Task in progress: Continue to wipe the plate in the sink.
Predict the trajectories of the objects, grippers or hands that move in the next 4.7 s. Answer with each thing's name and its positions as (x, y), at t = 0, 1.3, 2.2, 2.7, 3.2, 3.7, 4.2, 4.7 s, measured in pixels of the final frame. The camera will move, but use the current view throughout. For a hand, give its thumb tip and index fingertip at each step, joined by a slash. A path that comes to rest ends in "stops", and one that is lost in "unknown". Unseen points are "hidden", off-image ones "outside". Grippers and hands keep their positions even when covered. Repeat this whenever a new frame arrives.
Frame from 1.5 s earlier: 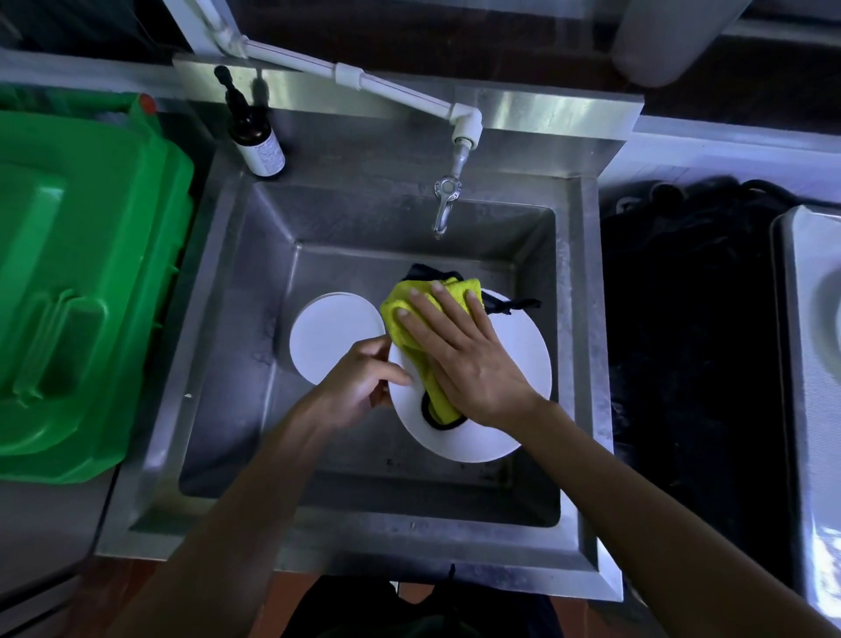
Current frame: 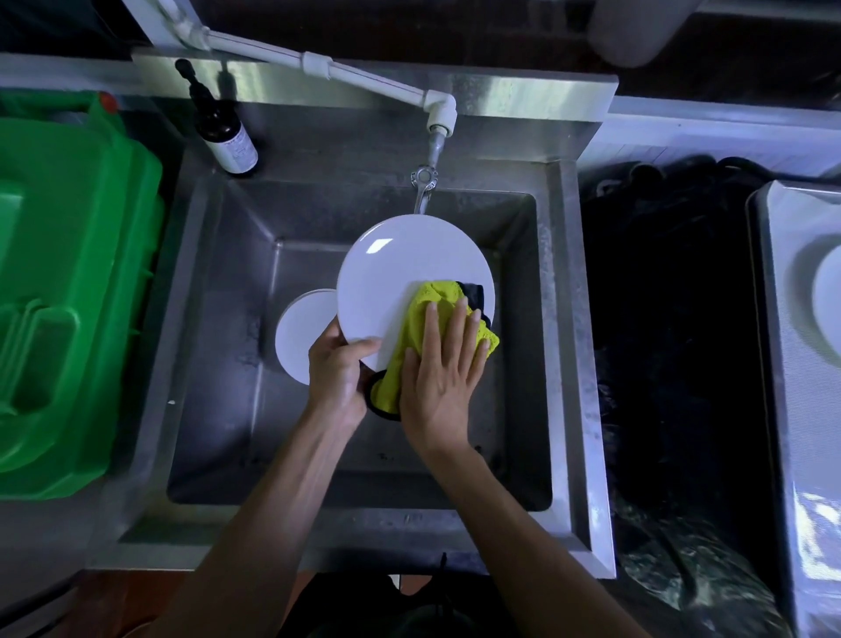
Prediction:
yellow cloth with black trim: (431, 335) (454, 327) (472, 317) (467, 351) (457, 341) (422, 331) (462, 330) (461, 300)
white plate: (415, 292) (412, 360) (427, 327) (421, 312) (417, 302) (412, 299) (412, 300) (427, 334)
left hand: (381, 348)/(380, 310) (370, 344)/(406, 319) (379, 297)/(405, 336) (404, 317)/(403, 309) (402, 311)/(404, 298) (391, 309)/(397, 295) (388, 322)/(394, 304) (393, 359)/(404, 336)
right hand: (419, 348)/(441, 307) (448, 320)/(451, 275) (504, 333)/(492, 291) (482, 358)/(475, 317) (462, 334)/(463, 292) (428, 345)/(426, 308) (474, 317)/(476, 281) (470, 278)/(465, 240)

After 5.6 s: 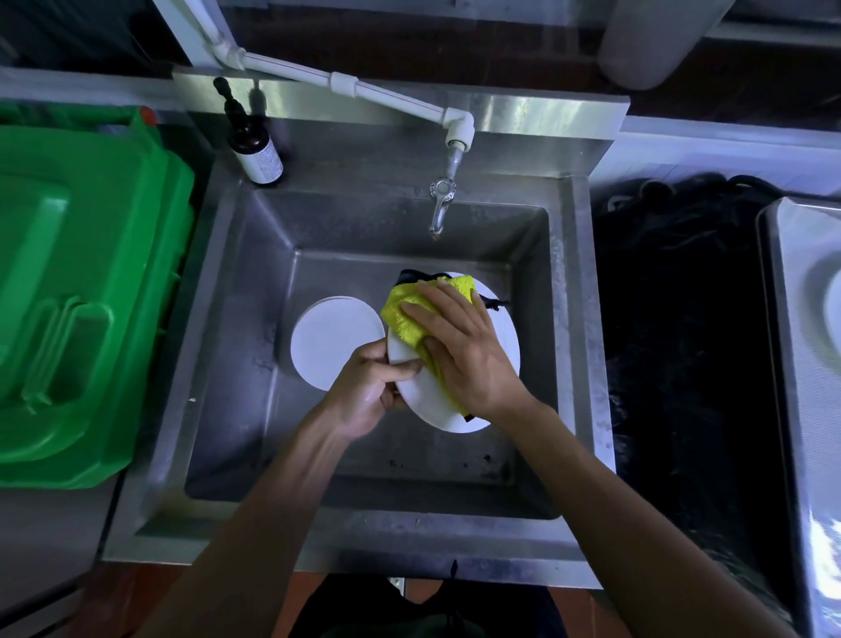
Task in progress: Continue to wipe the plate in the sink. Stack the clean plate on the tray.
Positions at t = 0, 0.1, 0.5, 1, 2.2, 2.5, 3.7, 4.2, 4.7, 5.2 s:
yellow cloth with black trim: (415, 318) (423, 313) (458, 314) (455, 327) (443, 351) (451, 345) (553, 350) (803, 416) outside outside
white plate: (455, 353) (452, 358) (439, 347) (431, 338) (388, 316) (391, 329) (487, 321) (685, 305) outside outside
left hand: (421, 367)/(430, 353) (421, 369)/(429, 353) (410, 365)/(417, 347) (403, 358)/(411, 339) (357, 335)/(368, 320) (350, 346)/(366, 330) (457, 345)/(449, 358) (649, 331)/(703, 326) outside outside
right hand: (430, 333)/(411, 303) (436, 317)/(422, 287) (467, 294)/(465, 258) (460, 331)/(465, 294) (453, 346)/(462, 310) (461, 336)/(466, 298) (574, 339)/(572, 298) (838, 410)/outside outside outside

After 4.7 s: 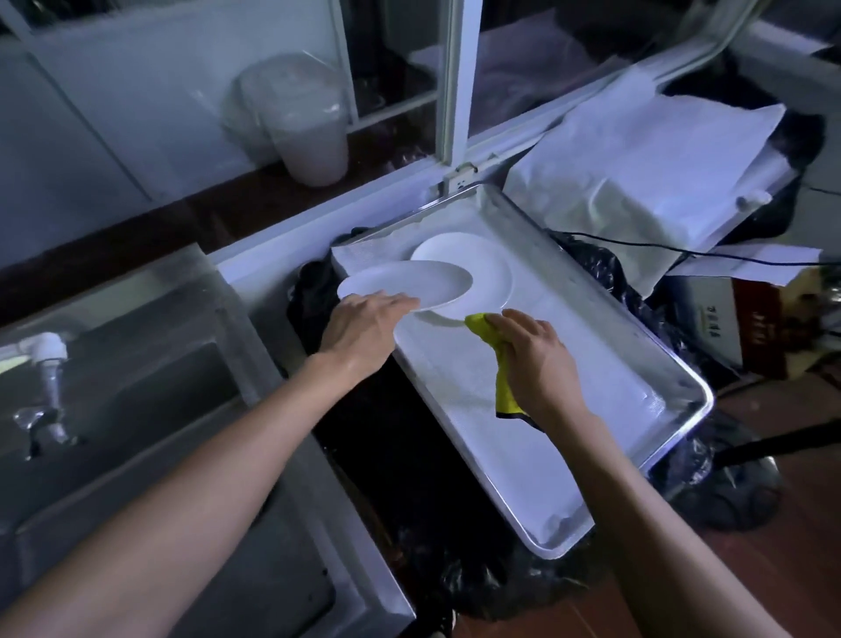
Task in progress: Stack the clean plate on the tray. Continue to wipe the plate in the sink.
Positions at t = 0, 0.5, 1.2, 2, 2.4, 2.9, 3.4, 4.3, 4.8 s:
yellow cloth with black trim: (499, 362) (534, 348) (532, 361) (428, 355) (206, 455) (131, 532) (174, 487) (205, 475) (199, 487)
white plate: (405, 285) (459, 265) (465, 276) (465, 276) (465, 276) hidden hidden hidden hidden
white plate: (210, 478) (210, 478) (210, 478) (210, 478) (210, 478) (210, 478) (210, 478) (212, 485) (182, 497)
left hand: (373, 318)/(412, 296) (443, 294)/(467, 275) (447, 327)/(475, 290) (365, 379)/(367, 356) (184, 499)/(193, 480) (90, 565)/(109, 546) (136, 516)/(143, 505) (185, 492)/(170, 493) (153, 513)/(145, 516)
right hand: (505, 337)/(488, 320) (539, 330)/(525, 314) (538, 346)/(523, 326) (439, 342)/(418, 321) (208, 436)/(183, 419) (128, 516)/(113, 502) (173, 468)/(159, 463) (202, 459)/(194, 452) (189, 468)/(191, 464)

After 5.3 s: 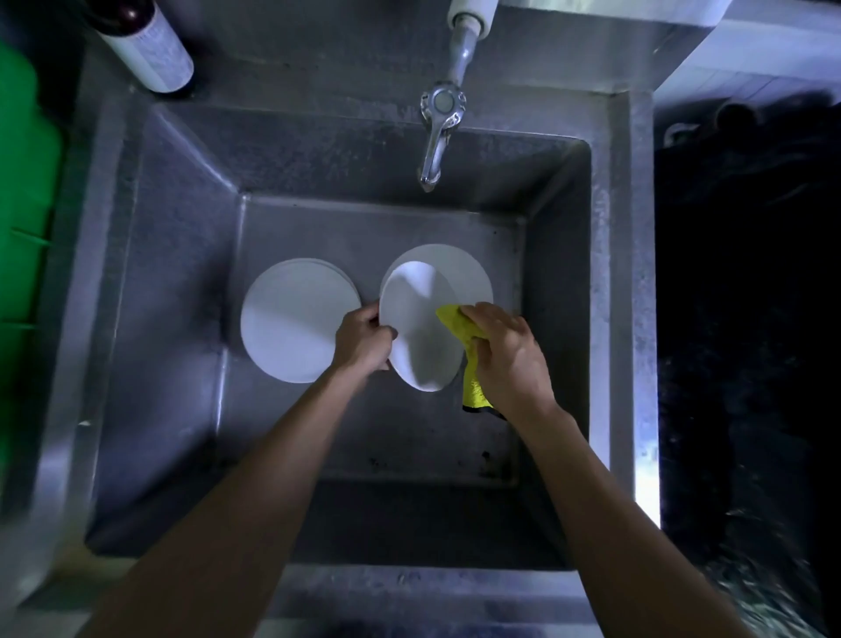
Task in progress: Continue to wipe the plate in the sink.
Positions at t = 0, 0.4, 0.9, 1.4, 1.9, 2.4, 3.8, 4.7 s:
yellow cloth with black trim: (468, 353) (445, 347) (448, 328) (404, 322) (439, 296) (467, 309) (453, 291) (377, 309)
white plate: (420, 325) (445, 332) (444, 332) (449, 330) (439, 364) (428, 318) (412, 337) (428, 343)
left hand: (388, 337)/(407, 313) (399, 359)/(406, 324) (397, 364)/(403, 328) (386, 369)/(403, 332) (391, 393)/(402, 340) (383, 363)/(381, 317) (358, 378)/(367, 332) (368, 370)/(384, 333)
right hand: (480, 336)/(462, 312) (461, 344)/(449, 301) (464, 352)/(451, 309) (423, 363)/(400, 316) (451, 319)/(445, 263) (473, 346)/(472, 292) (461, 310)/(463, 254) (393, 343)/(365, 291)

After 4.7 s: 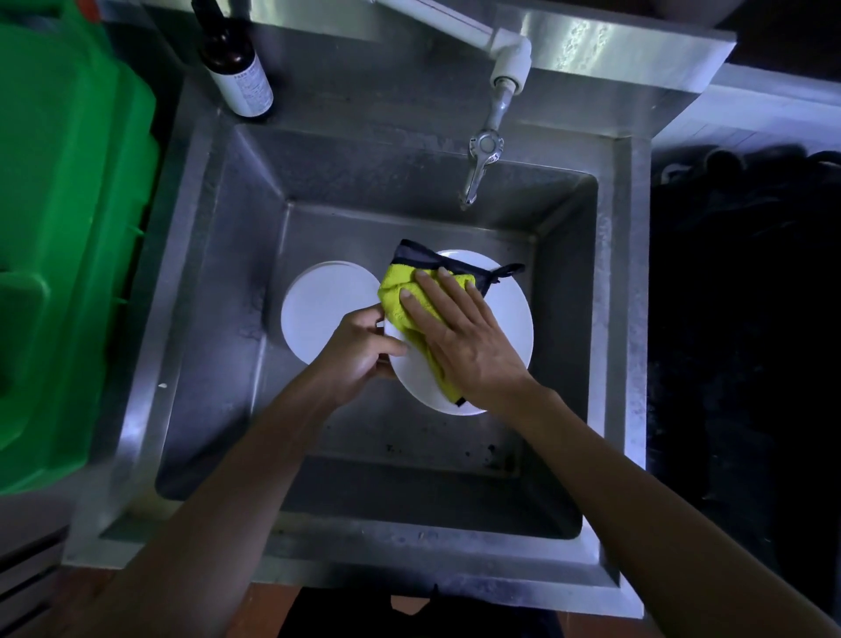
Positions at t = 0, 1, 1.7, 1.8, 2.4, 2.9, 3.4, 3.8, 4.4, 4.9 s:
yellow cloth with black trim: (418, 303) (481, 325) (492, 351) (499, 350) (495, 329) (486, 317) (513, 300) (485, 327) (454, 316) (469, 337)
white plate: (457, 333) (453, 298) (442, 314) (442, 327) (449, 361) (452, 354) (462, 311) (440, 304) (448, 288) (439, 286)
left hand: (409, 351)/(422, 322) (418, 342)/(418, 307) (400, 355)/(403, 322) (397, 359)/(405, 325) (402, 352)/(441, 333) (421, 335)/(449, 324) (405, 278)/(433, 320) (421, 297)/(424, 295) (423, 294)/(433, 280) (414, 296)/(418, 280)
right hand: (429, 331)/(410, 287) (479, 343)/(493, 302) (495, 340)/(531, 305) (505, 331)/(537, 296) (493, 324)/(496, 276) (509, 337)/(495, 297) (534, 325)/(533, 284) (505, 349)/(500, 308) (464, 329)/(461, 289) (478, 346)/(481, 312)

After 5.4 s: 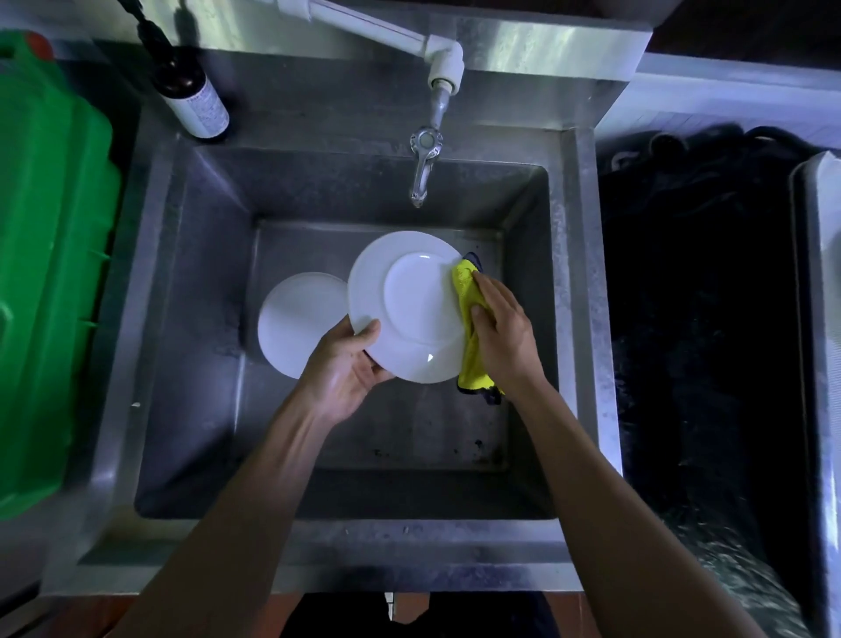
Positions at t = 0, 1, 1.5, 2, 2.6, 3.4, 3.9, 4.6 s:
yellow cloth with black trim: (469, 326) (403, 302) (419, 293) (448, 300) (423, 311) (428, 343) (453, 335) (368, 291)
white plate: (413, 306) (435, 339) (432, 344) (423, 323) (415, 318) (392, 310) (398, 335) (374, 350)
left hand: (383, 324)/(393, 305) (406, 344)/(413, 329) (402, 347)/(412, 329) (401, 343)/(408, 322) (398, 331)/(407, 317) (365, 328)/(371, 313) (363, 355)/(376, 334) (349, 358)/(362, 341)
right hand: (479, 306)/(477, 272) (418, 330)/(400, 302) (431, 300)/(417, 269) (460, 281)/(460, 249) (429, 331)/(424, 295) (441, 372)/(430, 334) (467, 327)/(457, 291) (384, 321)/(364, 273)

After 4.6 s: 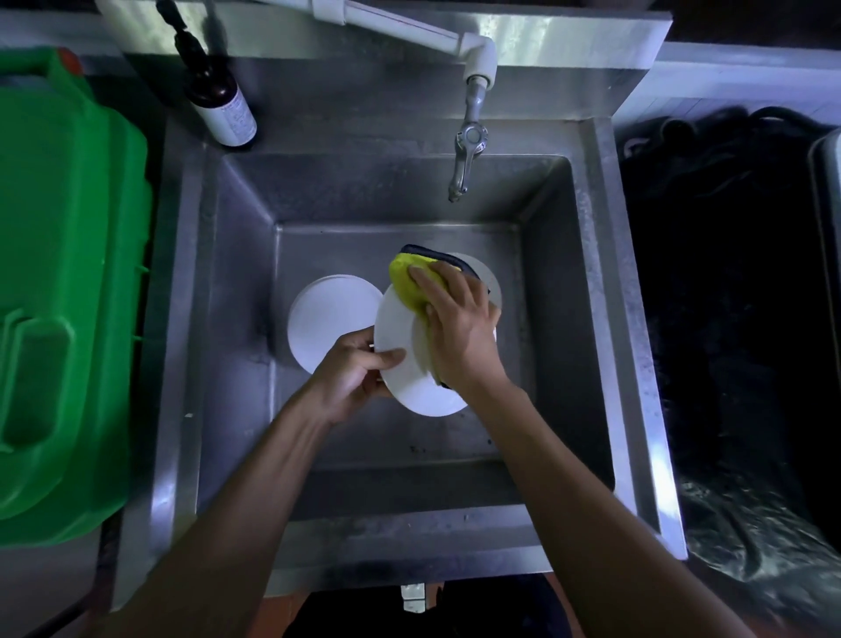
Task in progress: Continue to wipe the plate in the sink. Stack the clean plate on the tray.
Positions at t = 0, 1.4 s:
yellow cloth with black trim: (418, 287) outside
white plate: (428, 345) (815, 237)
left hand: (405, 354)/(415, 337) (737, 273)/(809, 262)
right hand: (436, 315)/(414, 270) outside

